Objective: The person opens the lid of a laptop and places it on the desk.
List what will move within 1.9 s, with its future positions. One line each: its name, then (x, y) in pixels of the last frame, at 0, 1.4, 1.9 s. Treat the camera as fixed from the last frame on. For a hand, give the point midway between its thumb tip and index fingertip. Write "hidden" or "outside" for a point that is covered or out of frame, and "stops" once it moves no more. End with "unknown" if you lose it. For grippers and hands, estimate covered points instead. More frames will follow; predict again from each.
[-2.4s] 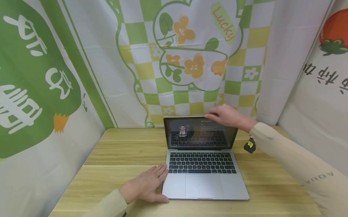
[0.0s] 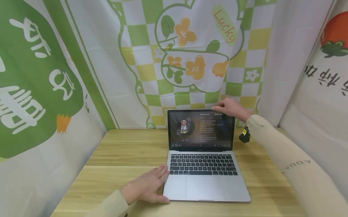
right hand: (212, 110) (220, 110) (221, 111)

